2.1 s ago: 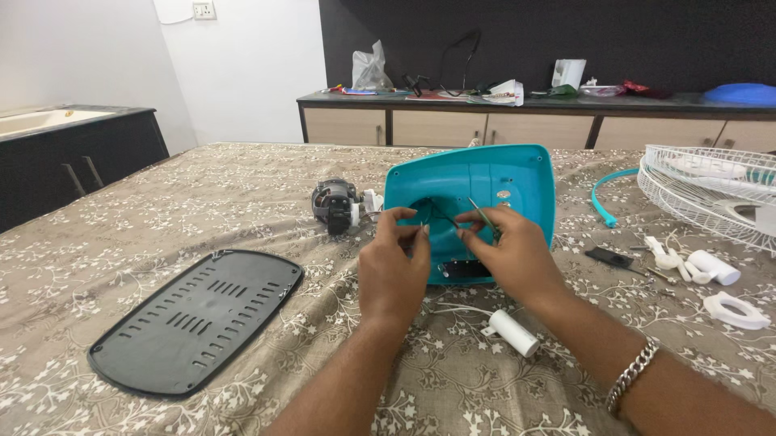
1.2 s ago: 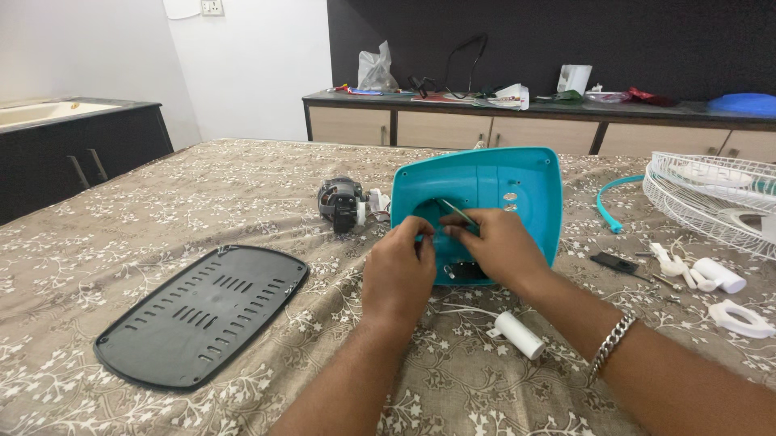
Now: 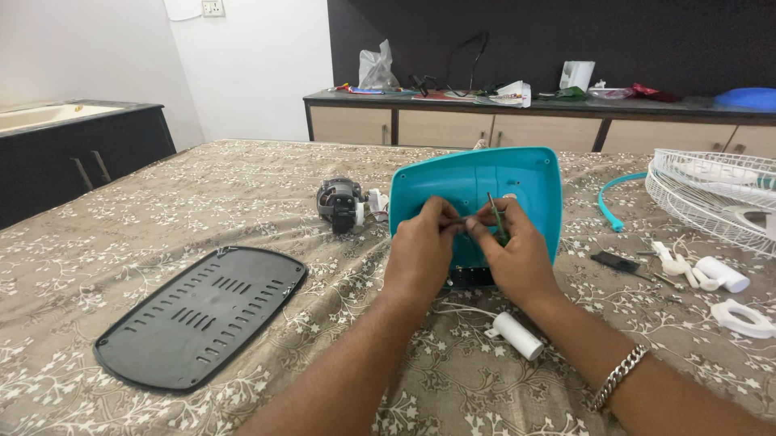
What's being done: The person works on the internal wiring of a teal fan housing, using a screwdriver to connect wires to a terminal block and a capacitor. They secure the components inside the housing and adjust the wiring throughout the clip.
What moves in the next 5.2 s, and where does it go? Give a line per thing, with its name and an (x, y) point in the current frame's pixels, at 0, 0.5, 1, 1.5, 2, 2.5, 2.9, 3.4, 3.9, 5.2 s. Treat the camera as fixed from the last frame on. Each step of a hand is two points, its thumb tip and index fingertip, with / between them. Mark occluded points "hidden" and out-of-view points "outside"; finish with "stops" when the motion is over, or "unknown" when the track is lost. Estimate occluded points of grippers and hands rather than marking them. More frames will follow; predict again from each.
green-handled screwdriver: (500, 225) (469, 229) (460, 230) (460, 230) (460, 230) (459, 230) (459, 231) (462, 229) (460, 231) (590, 288)
bundle of thin fan wires: (462, 223) (449, 221) (447, 223) (448, 222) (448, 223) (445, 222) (447, 222) (449, 222) (447, 222) (455, 226)
left hand: (456, 222)/(451, 215) (446, 220)/(440, 219) stops
right hand: (471, 223)/(480, 217) (466, 231)/(462, 225) (459, 236)/(452, 232) (462, 235)/(455, 232) (460, 235)/(452, 230) (461, 234)/(453, 231) (461, 235)/(453, 228) (462, 232)/(452, 227) (460, 235)/(450, 229) (568, 271)/(572, 262)

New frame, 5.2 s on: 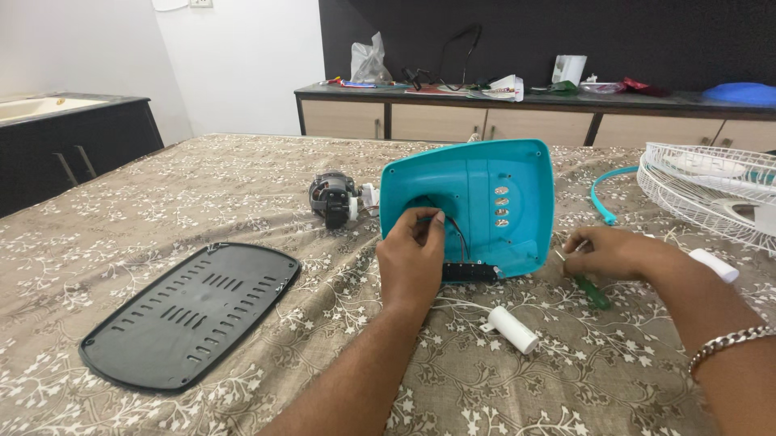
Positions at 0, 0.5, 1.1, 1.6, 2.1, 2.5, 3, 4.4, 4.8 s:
left hand: (439, 217)/(435, 216) (441, 216)/(435, 214) (431, 223)/(426, 221) (427, 205)/(427, 248) (429, 222)/(438, 242) (421, 225)/(418, 227) (431, 218)/(439, 238) (436, 223)/(417, 234) (438, 216)/(446, 237)
right hand: (564, 266)/(568, 257) (465, 216)/(465, 199) (441, 228)/(438, 221) (447, 231)/(439, 221) (450, 235)/(439, 224) (447, 230)/(442, 219) stops

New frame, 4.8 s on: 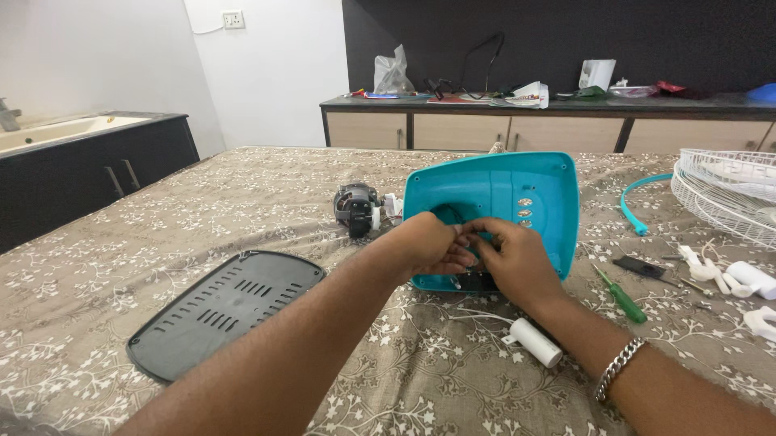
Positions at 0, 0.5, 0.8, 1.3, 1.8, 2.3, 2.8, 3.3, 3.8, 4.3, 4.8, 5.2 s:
left hand: (459, 225)/(466, 245) (442, 248)/(451, 202) (462, 227)/(466, 249) (457, 235)/(435, 246) (451, 272)/(452, 248) (462, 221)/(469, 252) (448, 243)/(444, 242) (456, 230)/(467, 252) (439, 253)/(436, 250) (451, 236)/(466, 251) (455, 229)/(471, 240) (456, 240)/(438, 240)

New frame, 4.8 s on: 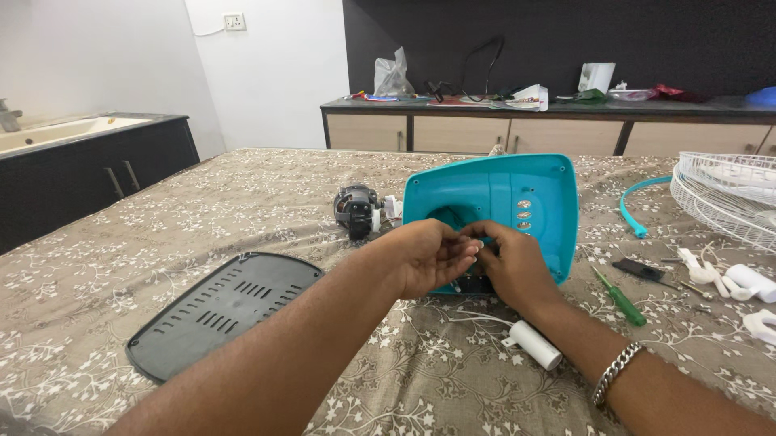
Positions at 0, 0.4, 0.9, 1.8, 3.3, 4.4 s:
left hand: (454, 231)/(470, 242) (456, 242)/(437, 241) (449, 237)/(468, 243) (459, 286)/(456, 271) (447, 234)/(465, 244) (450, 233)/(469, 253)

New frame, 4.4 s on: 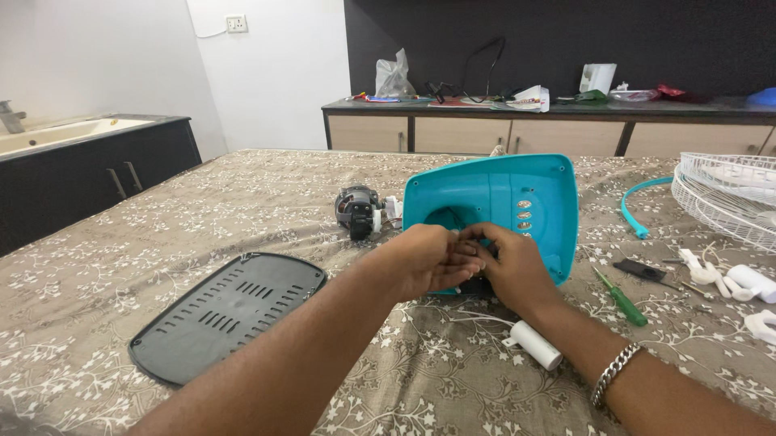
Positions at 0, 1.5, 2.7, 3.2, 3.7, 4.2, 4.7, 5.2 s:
white cylindrical capacitor with leads: (536, 346) (536, 346) (536, 346) (536, 346) (536, 346) (536, 346) (538, 351) (535, 326)
bundle of thin fan wires: (461, 228) (464, 232) (460, 230) (462, 221) (468, 225) (463, 227) (474, 238) (473, 235)
left hand: (451, 234)/(470, 253) (460, 244)/(454, 258) (458, 239)/(468, 246) (450, 208)/(426, 214) (451, 255)/(441, 267) (450, 248)/(442, 244) (457, 252)/(449, 245) (454, 252)/(436, 233)
right hand: (470, 244)/(466, 234) (474, 246)/(468, 235) (472, 247)/(466, 235) (473, 243)/(470, 233) (465, 244)/(479, 247) (464, 244)/(474, 249) (483, 337)/(488, 325) (520, 254)/(504, 256)

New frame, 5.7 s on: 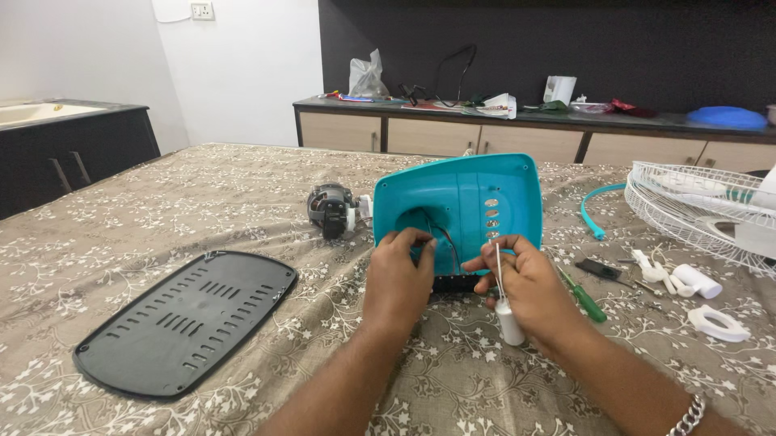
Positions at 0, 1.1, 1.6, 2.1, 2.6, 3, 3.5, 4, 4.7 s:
white cylindrical capacitor with leads: (509, 322) (487, 290) (487, 289) (494, 287) (486, 291) (480, 294) (479, 296) (467, 297) (470, 289)
bundle of thin fan wires: (445, 237) (443, 232) (444, 235) (443, 239) (446, 241) (442, 231) (436, 227) (427, 232) (428, 227)
left hand: (432, 243)/(426, 240) (441, 232)/(437, 230) (439, 236)/(437, 233) (437, 236)/(432, 210) (436, 230)/(439, 222) (439, 232)/(437, 224) (436, 236)/(427, 232) (426, 231)/(424, 240) (426, 230)/(415, 231)
right hand: (487, 248)/(479, 250) (456, 231)/(450, 231) (455, 231)/(447, 232) (450, 234)/(446, 232) (451, 233)/(463, 233) (449, 223)/(443, 232) (446, 232)/(435, 230) (435, 236)/(429, 233) (440, 232)/(432, 229)

